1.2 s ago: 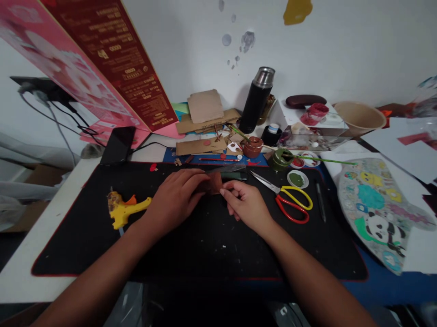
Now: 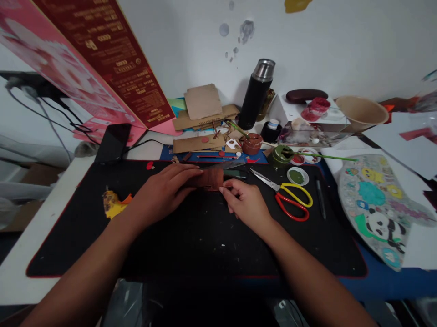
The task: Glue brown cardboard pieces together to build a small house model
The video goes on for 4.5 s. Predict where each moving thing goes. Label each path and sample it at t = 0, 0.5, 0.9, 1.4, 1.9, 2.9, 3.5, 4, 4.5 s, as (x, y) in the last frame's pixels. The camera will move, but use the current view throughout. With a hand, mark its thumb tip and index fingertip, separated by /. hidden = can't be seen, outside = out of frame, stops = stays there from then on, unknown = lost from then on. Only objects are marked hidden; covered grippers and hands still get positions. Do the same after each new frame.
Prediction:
left hand: (193, 186)/(202, 173) (203, 196)/(209, 180) (201, 194)/(210, 182) (198, 193)/(201, 173) (205, 199)/(208, 174) (206, 194)/(213, 175) (205, 195)/(212, 173) (188, 186)/(183, 164) (191, 195)/(188, 188)
right hand: (221, 189)/(218, 189) (221, 191)/(217, 191) (219, 193)/(217, 191) (219, 192)/(216, 192) (219, 193)/(217, 194) (216, 197)/(216, 199) (215, 200)/(215, 193) (218, 194)/(217, 192) (216, 196)/(212, 195)

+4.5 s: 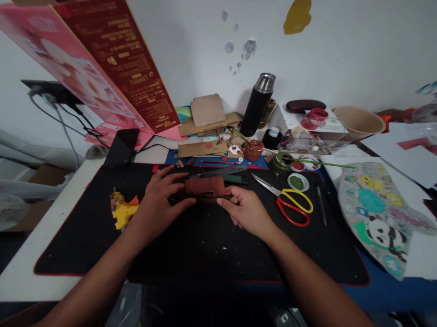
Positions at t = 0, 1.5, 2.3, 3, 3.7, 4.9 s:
brown cardboard model: (205, 188) (190, 171) (223, 182) (221, 210) (196, 162) (221, 155)
left hand: (195, 198)/(192, 190) (185, 185)/(181, 185) (196, 215)/(198, 200) (207, 190)/(217, 185) (182, 152)/(196, 150) (202, 162)/(201, 157)
right hand: (218, 199)/(215, 199) (230, 184)/(225, 187) (243, 173)/(241, 194) (226, 179)/(222, 190) (227, 169)/(221, 177) (227, 172)/(227, 179)

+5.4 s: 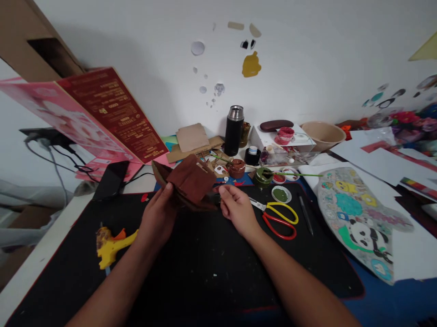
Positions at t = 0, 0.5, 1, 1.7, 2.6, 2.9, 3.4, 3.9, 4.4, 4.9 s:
brown cardboard model: (190, 183) (199, 225) (204, 226) (181, 210) (169, 198) stops
yellow hot glue gun: (109, 247) (109, 247) (109, 247) (109, 247) (121, 242) (106, 241) (81, 235) (117, 247) (120, 243) (150, 239)
left hand: (174, 183)/(181, 180) (191, 204)/(194, 199) (187, 216)/(185, 196) (167, 209)/(169, 204) (141, 243)/(141, 229) (141, 239)/(148, 229) (127, 259)/(155, 234) (171, 256)/(180, 240) (177, 253)/(191, 243) (143, 257)/(152, 242)
right hand: (219, 186)/(215, 194) (222, 184)/(215, 192) (222, 185)/(215, 192) (218, 188)/(214, 194) (202, 209)/(200, 213) (198, 215)/(196, 219) (186, 233)/(186, 225) (178, 257)/(169, 234) (179, 252)/(168, 241) (172, 257)/(168, 240)

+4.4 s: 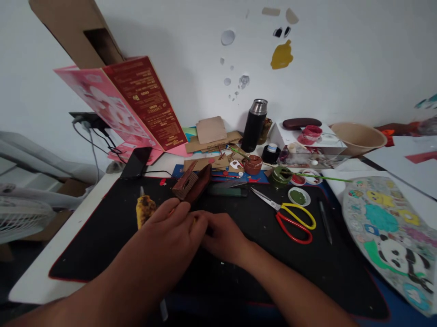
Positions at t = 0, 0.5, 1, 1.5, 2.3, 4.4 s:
yellow hot glue gun: (145, 213) (166, 215) (173, 207) (177, 213) (218, 199) (218, 196)
left hand: (191, 233)/(204, 227) (161, 231)/(168, 221) (185, 229)/(188, 222) (192, 236)/(193, 224) (180, 240)/(193, 230) (135, 215)/(133, 223)
right hand: (191, 234)/(181, 222) (185, 237)/(182, 221) (181, 248)/(183, 242) (186, 240)/(183, 230) (204, 219)/(198, 214) (207, 214)/(203, 212)

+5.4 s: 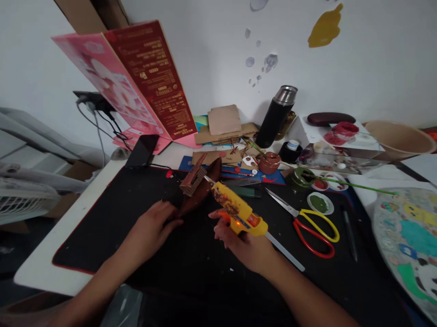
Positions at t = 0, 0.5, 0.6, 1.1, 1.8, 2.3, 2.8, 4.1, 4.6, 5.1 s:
brown cardboard model: (199, 183) (199, 183) (199, 183) (194, 182) (179, 169) (176, 172) stops
yellow hot glue gun: (238, 210) (240, 210) (239, 208) (240, 207) (226, 193) (219, 202) (217, 204) (214, 206) stops
right hand: (215, 226)/(210, 218) (214, 225)/(210, 217) (215, 224)/(211, 216) (217, 223)/(212, 210) (208, 205)/(203, 199) (208, 211)/(211, 220) (206, 211)/(213, 226) (201, 213)/(213, 229) (201, 214)/(213, 233) (202, 213)/(207, 225)

